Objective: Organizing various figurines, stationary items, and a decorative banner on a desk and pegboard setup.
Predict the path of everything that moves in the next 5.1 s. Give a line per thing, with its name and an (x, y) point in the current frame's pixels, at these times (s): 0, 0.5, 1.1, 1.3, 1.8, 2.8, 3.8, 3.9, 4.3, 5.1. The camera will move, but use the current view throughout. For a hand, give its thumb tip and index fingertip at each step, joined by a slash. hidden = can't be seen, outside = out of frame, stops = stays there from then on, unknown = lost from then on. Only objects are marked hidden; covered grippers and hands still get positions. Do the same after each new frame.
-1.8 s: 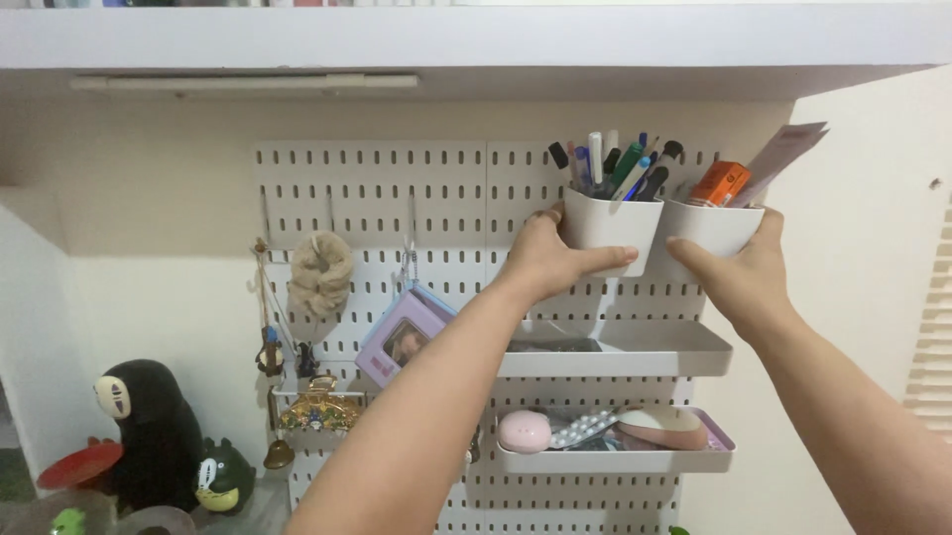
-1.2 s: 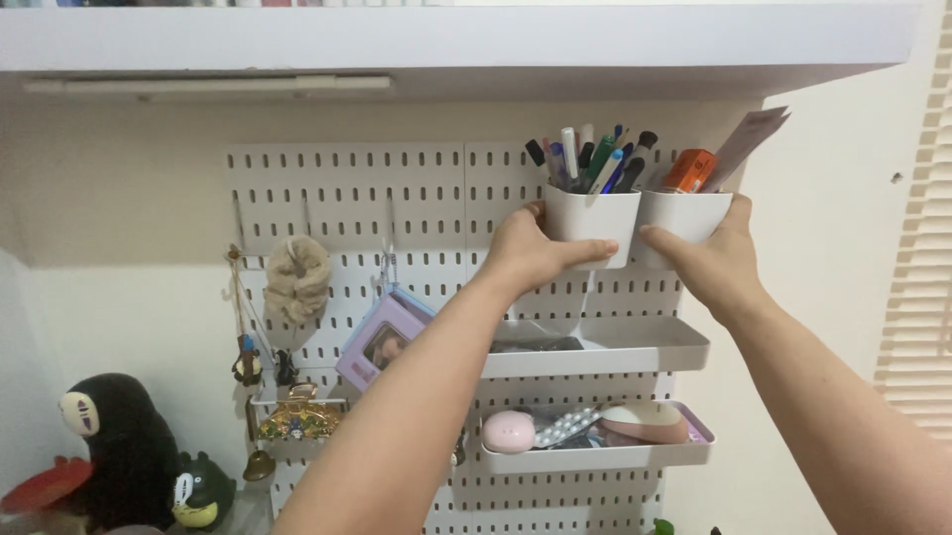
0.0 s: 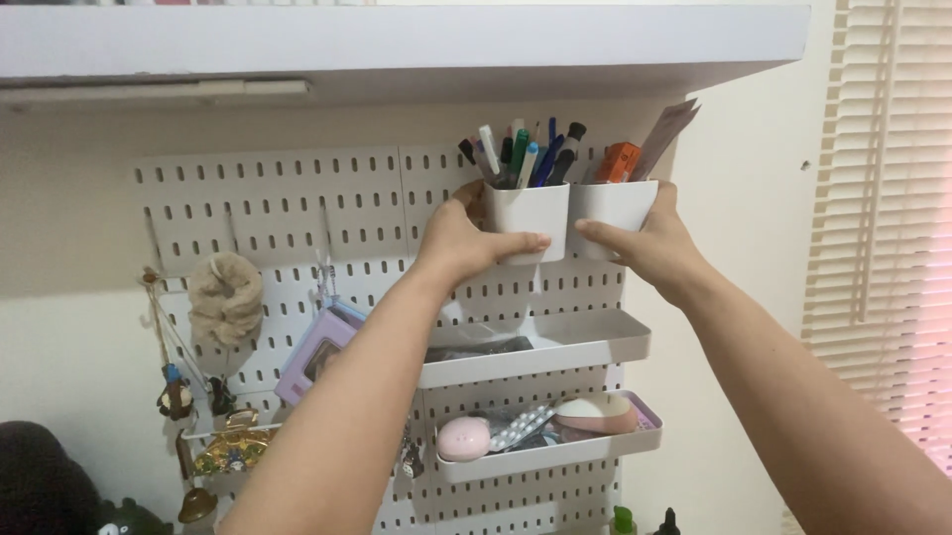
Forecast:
white cup of pens: (528, 220) (529, 227) (539, 247) (536, 246) (480, 240) (463, 246) (468, 237) (467, 236) (462, 234) (469, 231)
white cup with orange item and papers: (613, 214) (618, 216) (622, 218) (621, 218) (595, 223) stops
left hand: (544, 245)/(492, 194) (543, 252)/(494, 201) (554, 272)/(504, 222) (546, 269)/(495, 215) (489, 262)/(450, 216) (471, 269)/(440, 227) (480, 256)/(420, 200) (478, 259)/(418, 201) (476, 257)/(419, 202) (480, 259)/(426, 199)
right hand: (582, 224)/(639, 189) (585, 223)/(640, 188) (587, 228)/(641, 199) (587, 241)/(654, 191) (496, 279)/(522, 216) (478, 276)/(492, 238) (485, 249)/(493, 250) (487, 251)/(491, 250) (546, 219)/(580, 179) (574, 244)/(627, 174)

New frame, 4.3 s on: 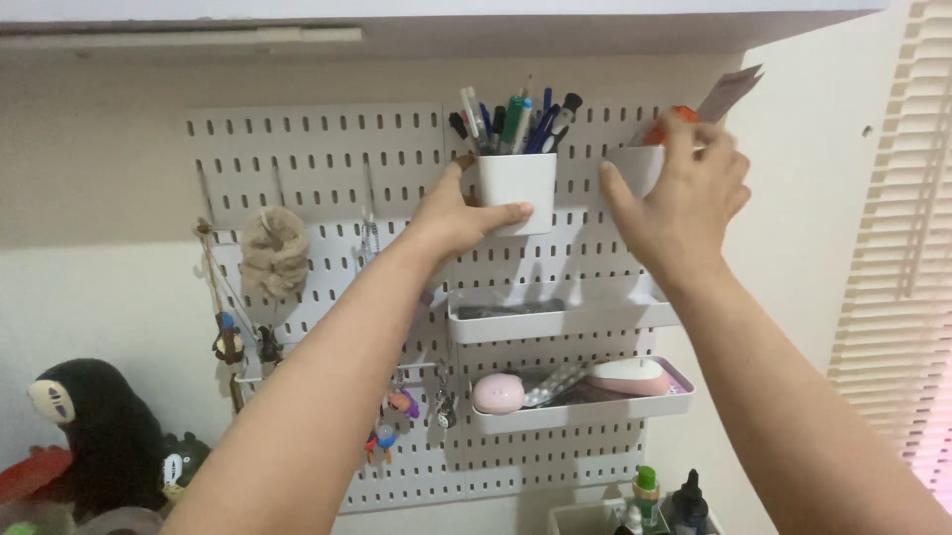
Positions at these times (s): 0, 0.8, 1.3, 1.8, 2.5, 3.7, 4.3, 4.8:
white cup of pens: (516, 190) (524, 188) (448, 160) stops
purple banner with white lettering: hidden hidden hidden outside outside outside (152, 237) (261, 70)
left hand: (530, 214)/(471, 158) (535, 216)/(480, 155) (531, 236)/(460, 156) outside outside outside outside (33, 141)/(78, 164)
right hand: (605, 176)/(644, 134) (630, 204)/(694, 129) (611, 223)/(693, 138) outside outside (384, 492)/(374, 447) (559, 209)/(552, 194) outside/(575, 25)

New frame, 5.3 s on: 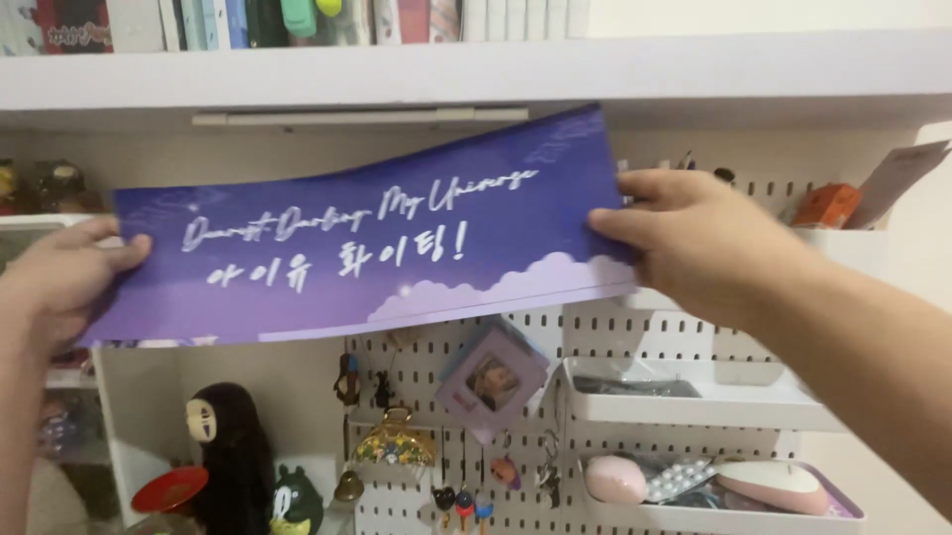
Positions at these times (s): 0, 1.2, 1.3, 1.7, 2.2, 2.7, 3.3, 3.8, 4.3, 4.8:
purple banner with white lettering: (364, 245) (285, 208) (298, 206) (341, 201) (401, 204) (426, 205) (431, 206) stops
left hand: (145, 239)/(153, 234) (65, 197)/(47, 183) (77, 194)/(56, 176) (155, 185)/(141, 170) (231, 194)/(224, 182) (261, 190)/(256, 179) (270, 195)/(267, 181) (283, 213)/(255, 170) (290, 223)/(265, 171) (292, 217)/(256, 164)
right hand: (597, 212)/(595, 206) (476, 231)/(488, 181) (482, 232)/(498, 186) (517, 227)/(529, 192) (558, 236)/(567, 187) (550, 282)/(553, 214) (540, 280)/(543, 219) (553, 278)/(546, 225) (555, 299)/(552, 243) (620, 275)/(705, 232)

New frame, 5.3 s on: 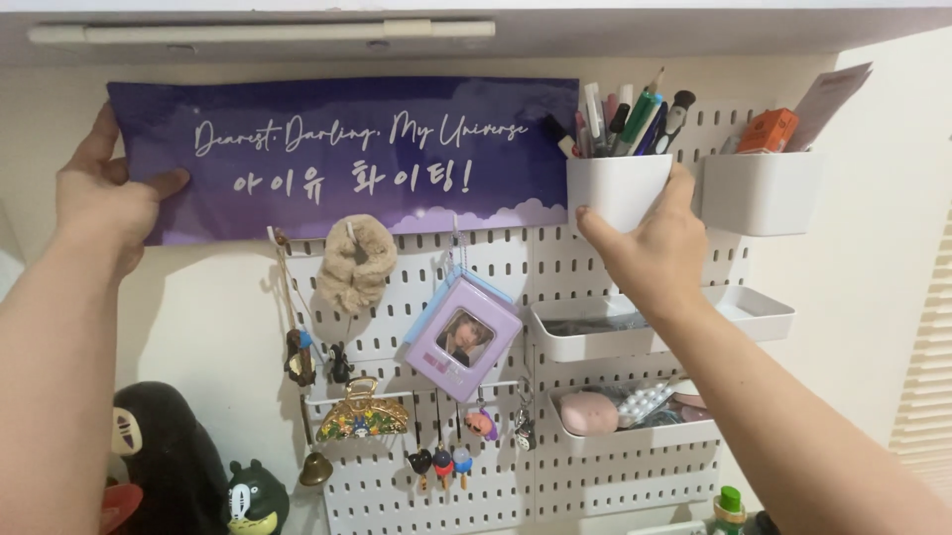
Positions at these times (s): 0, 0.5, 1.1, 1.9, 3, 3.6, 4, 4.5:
white cup of pens: (617, 195) (615, 186) (709, 214) (607, 237) (633, 269) (626, 274) stops
purple banner with white lettering: (357, 159) (356, 158) (366, 148) (434, 159) stops
left hand: (171, 181)/(106, 107) (173, 182)/(108, 108) (184, 183)/(116, 107) (257, 186)/(194, 116) (530, 241)/(562, 186) stops
right hand: (587, 212)/(662, 164) (584, 205)/(660, 157) (669, 233)/(756, 188) (580, 254)/(656, 198) (592, 286)/(679, 235) (585, 291)/(668, 247) stops

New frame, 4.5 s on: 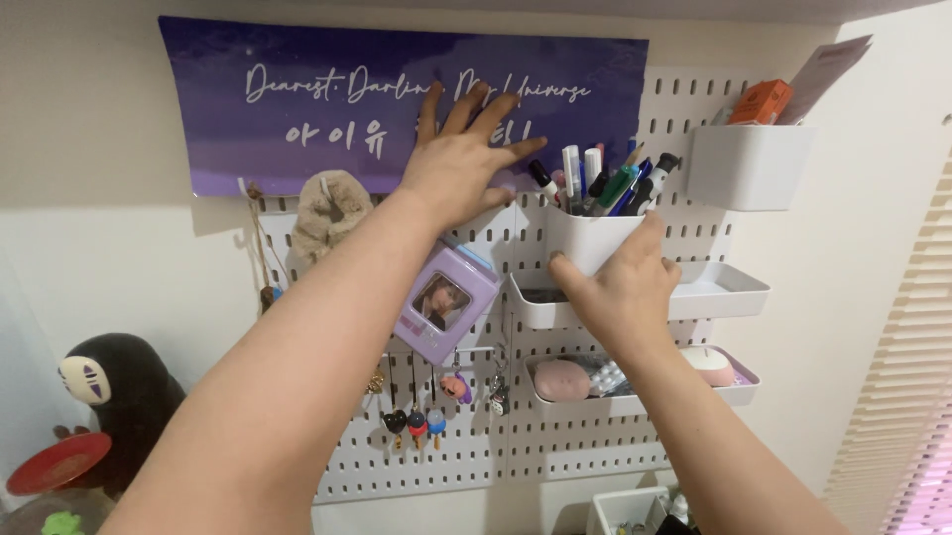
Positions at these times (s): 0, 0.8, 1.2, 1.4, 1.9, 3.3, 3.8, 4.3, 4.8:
white cup of pens: (595, 245) (625, 241) (626, 231) (628, 231) (596, 241) (585, 231) (586, 236) (590, 232) (592, 230)
purple banner with white lettering: (406, 113) (405, 111) (405, 108) (404, 110) (405, 103) (418, 104) (410, 92) stops
left hand: (508, 201)/(542, 143) (512, 192)/(541, 136) (517, 187)/(539, 134) (518, 188)/(539, 134) (505, 198)/(538, 144) (506, 202)/(531, 130) (506, 179)/(527, 118) (510, 180)/(532, 119) (512, 186)/(531, 126)
right hand: (559, 263)/(646, 213) (586, 254)/(689, 209) (587, 245)/(691, 200) (592, 246)/(696, 203) (555, 259)/(660, 202) (548, 249)/(647, 197) (547, 249)/(632, 203) (551, 242)/(643, 198) (553, 240)/(650, 196)

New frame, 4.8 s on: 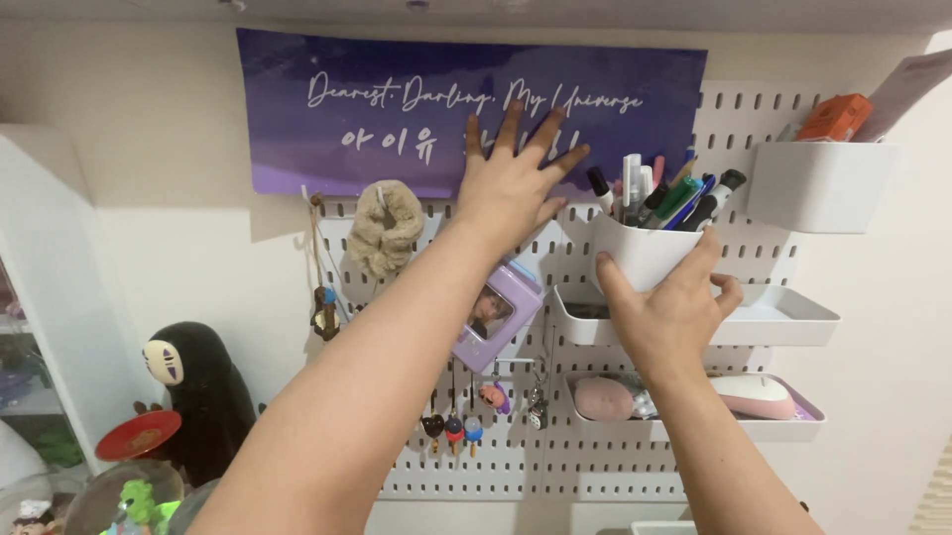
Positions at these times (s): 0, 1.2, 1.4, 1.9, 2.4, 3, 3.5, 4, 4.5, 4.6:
white cup of pens: (644, 257) (711, 258) (699, 251) (671, 244) (665, 221) (670, 225) (660, 223) stops
purple banner with white lettering: (467, 119) (452, 113) (419, 113) (385, 123) (386, 118) (390, 122) (379, 121) (380, 121) (387, 120) (389, 121)
left hand: (563, 208)/(586, 149) (561, 197)/(581, 141) (529, 198)/(554, 143) (512, 215)/(543, 143) (518, 219)/(545, 155) (526, 217)/(548, 155) (521, 219)/(539, 156) (520, 218)/(540, 155) (538, 216)/(551, 153) (542, 216)/(554, 152)
right hand: (603, 265)/(709, 226) (668, 263)/(783, 226) (654, 256)/(766, 218) (631, 249)/(732, 206) (623, 230)/(732, 185) (633, 234)/(743, 189) (620, 236)/(730, 186) (616, 233)/(728, 184) (612, 244)/(727, 190) (611, 244)/(728, 189)

